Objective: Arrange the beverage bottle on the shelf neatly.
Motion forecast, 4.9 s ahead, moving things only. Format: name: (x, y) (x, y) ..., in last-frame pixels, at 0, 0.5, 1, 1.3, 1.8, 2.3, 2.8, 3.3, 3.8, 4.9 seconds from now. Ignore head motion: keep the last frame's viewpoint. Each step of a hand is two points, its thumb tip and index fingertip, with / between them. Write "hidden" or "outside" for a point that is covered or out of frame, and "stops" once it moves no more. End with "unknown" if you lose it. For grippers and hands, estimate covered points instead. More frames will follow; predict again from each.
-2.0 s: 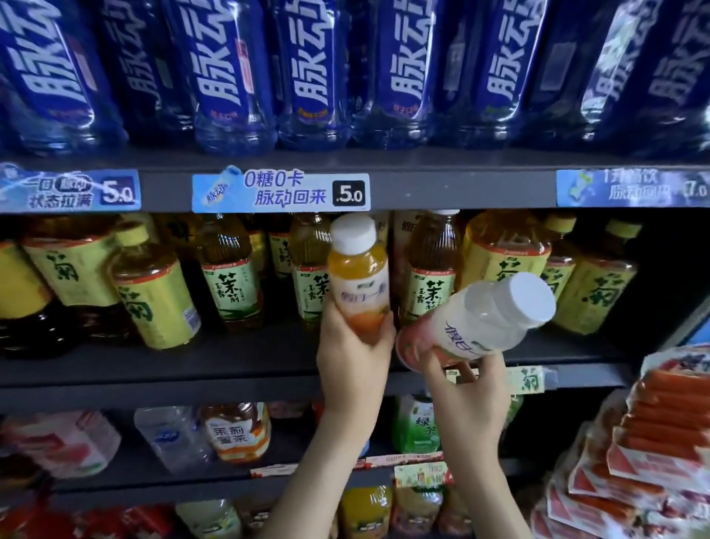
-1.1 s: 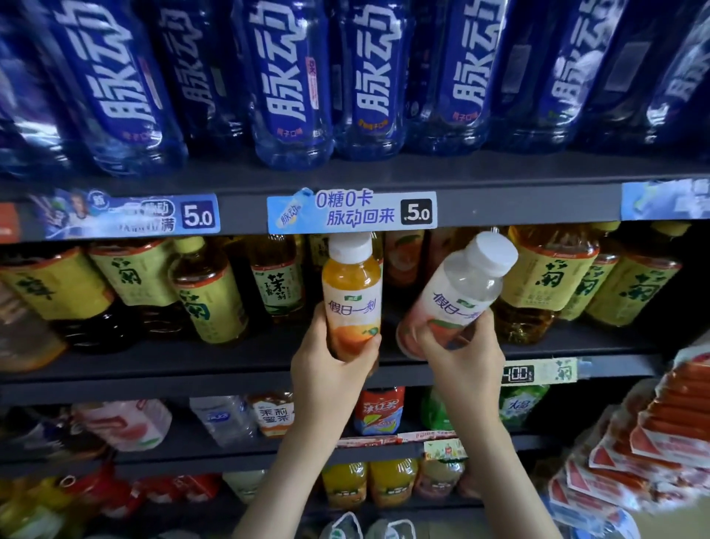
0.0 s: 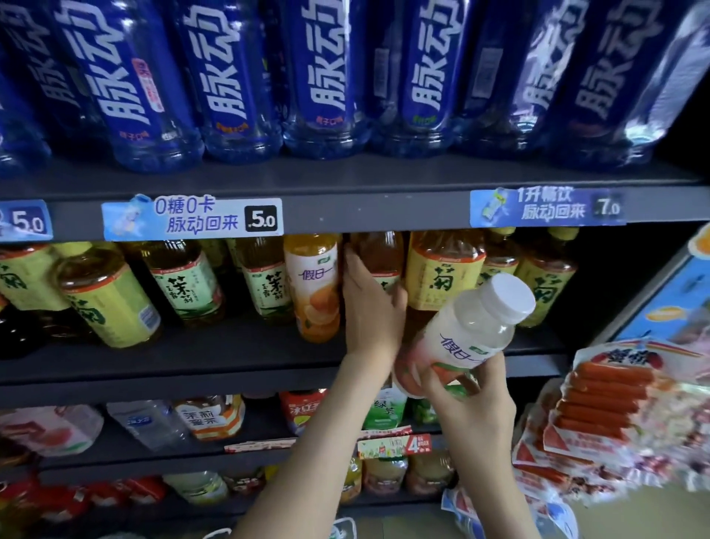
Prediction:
white and pink peach drink bottle: (460, 336) (444, 332) (374, 288) (371, 292) (367, 287) stops
jasmine tea bottle with pale green label: (379, 267) (332, 329) (250, 333) (221, 349) (215, 344) (291, 355) (272, 324) (269, 308) (227, 286) (228, 295)
jasmine tea bottle with pale green label: (183, 281) (183, 281) (183, 281) (183, 281) (183, 281) (183, 281) (183, 281) (186, 269) (178, 283) (156, 292)
left hand: (395, 277)/(342, 243) (370, 343)/(303, 314) (292, 360)/(233, 319) (259, 382)/(206, 339) (204, 390)/(185, 319) (279, 299)/(242, 268) (253, 302)/(244, 274) (213, 288)/(163, 267) (199, 308)/(167, 283) (149, 323)/(141, 302)
right hand: (418, 370)/(456, 338) (396, 366)/(435, 332) (358, 305)/(392, 285) (332, 335)/(380, 312) (168, 378)/(226, 340) (263, 358)/(318, 335) (232, 326)/(303, 312) (239, 349)/(302, 308) (195, 316)/(256, 291) (205, 317)/(255, 282)

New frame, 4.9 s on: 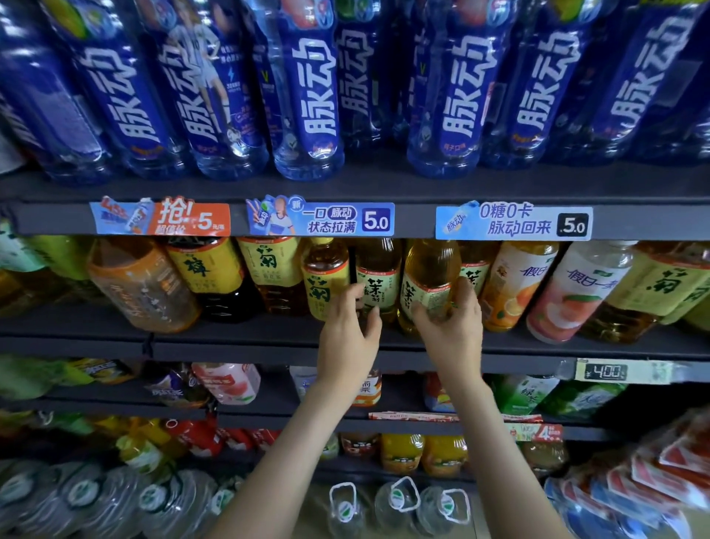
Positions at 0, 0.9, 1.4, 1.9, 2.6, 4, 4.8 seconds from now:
small chrysanthemum tea bottle with yellow cap: (325, 278) (326, 280) (330, 280) (442, 314) outside (637, 291) (637, 301)
large chrysanthemum tea bottle with yellow label: (652, 289) (652, 289) (652, 289) (652, 289) (652, 289) (661, 332) (496, 494)
left hand: (375, 305)/(361, 286) (351, 295)/(302, 278) (353, 296)/(307, 279) (420, 341)/(400, 307) outside outside/(627, 336) (523, 522)/(429, 416)
right hand: (413, 303)/(454, 273) (432, 306)/(443, 295) (358, 313)/(366, 300) (411, 340)/(443, 309) outside (625, 309)/(652, 281) (504, 498)/(463, 448)

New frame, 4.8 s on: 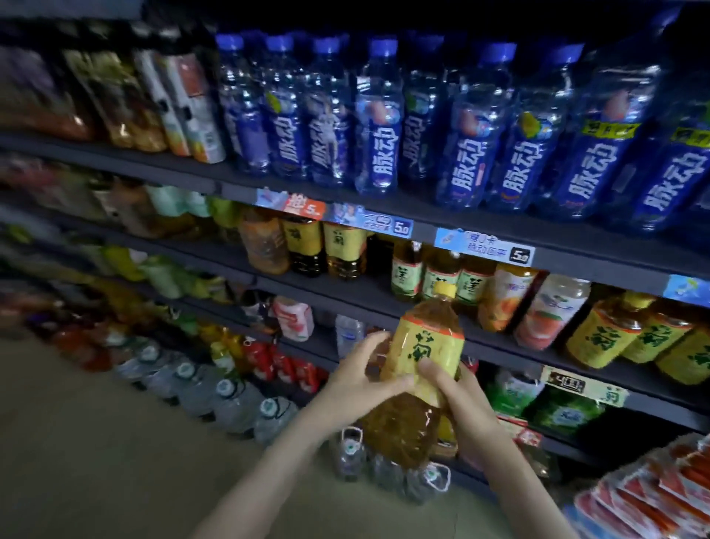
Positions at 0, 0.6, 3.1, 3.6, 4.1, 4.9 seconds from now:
large chrysanthemum tea bottle with yellow label: (416, 372) (282, 321) hidden (275, 257) (307, 271) (335, 296)
large chrysanthemum tea bottle with yellow label: (345, 249) (345, 249) hidden (331, 242) (323, 248) (323, 248)
left hand: (418, 376)/(397, 334) (288, 314)/(289, 298) unknown
right hand: (414, 366)/(412, 357) (273, 302)/(288, 310) unknown

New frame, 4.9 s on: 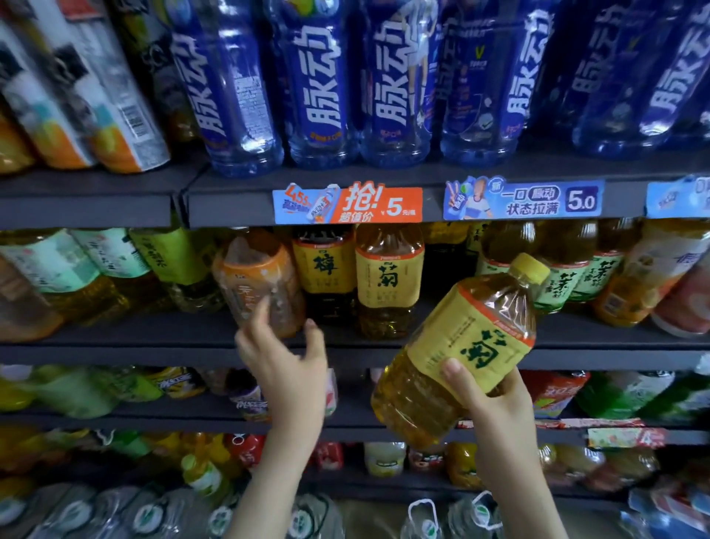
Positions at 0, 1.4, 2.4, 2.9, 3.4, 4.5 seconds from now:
large chrysanthemum tea bottle with yellow label: (460, 350) (362, 371) hidden hidden (321, 283) (310, 279)
large dark lemon tea bottle: (325, 272) (325, 272) hidden hidden (149, 320) (431, 363)
left hand: (316, 320)/(271, 296) (365, 422)/(337, 358) unknown
right hand: (443, 362)/(461, 347) (331, 375)/(384, 362) unknown

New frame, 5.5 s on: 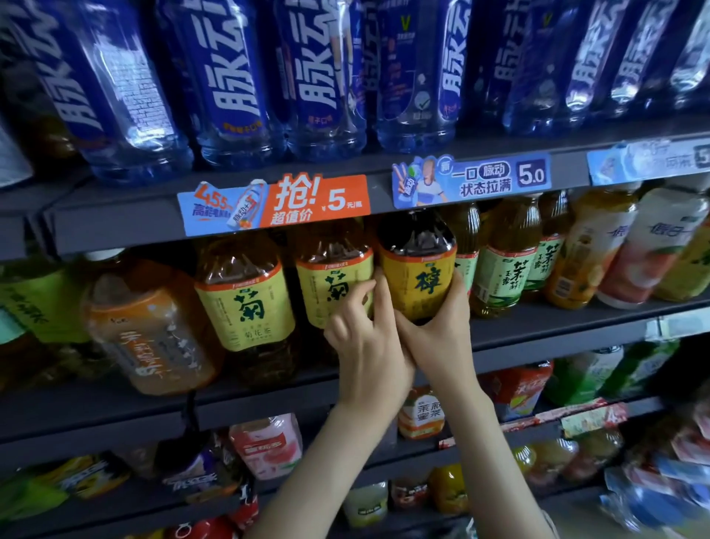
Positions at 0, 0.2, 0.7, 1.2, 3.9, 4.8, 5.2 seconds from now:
large dark lemon tea bottle: (418, 272) (415, 275) (410, 276) (374, 276) hidden hidden hidden
large square orange drink bottle: (148, 325) (148, 325) (148, 325) (148, 325) hidden outside outside
left hand: (393, 330)/(376, 276) (367, 338)/(352, 290) (353, 346)/(336, 292) (150, 392)/(87, 361) unknown
right hand: (381, 306)/(435, 269) (379, 321)/(447, 286) (385, 326)/(444, 299) (172, 395)/(227, 347) unknown

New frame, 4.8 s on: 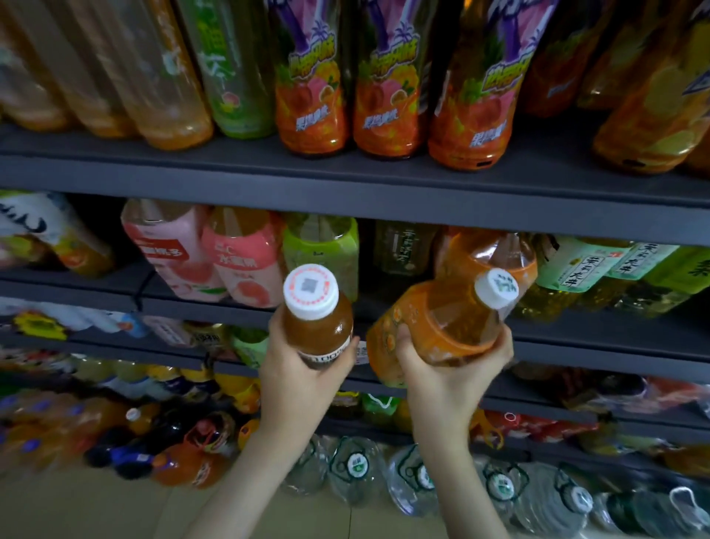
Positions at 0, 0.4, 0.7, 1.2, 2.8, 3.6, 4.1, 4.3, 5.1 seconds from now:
large square orange drink bottle: (438, 326) (396, 268) (396, 263) (402, 270) hidden hidden hidden hidden hidden
brown hawthorn juice bottle with white cap: (317, 320) (283, 326) (288, 327) (357, 364) hidden hidden hidden hidden hidden
left hand: (355, 348)/(300, 303) (318, 347)/(276, 306) (321, 343)/(285, 306) (376, 385)/(351, 340) unknown
right hand: (396, 330)/(491, 310) (354, 265)/(441, 257) (365, 273)/(445, 258) (331, 378)/(359, 335) unknown

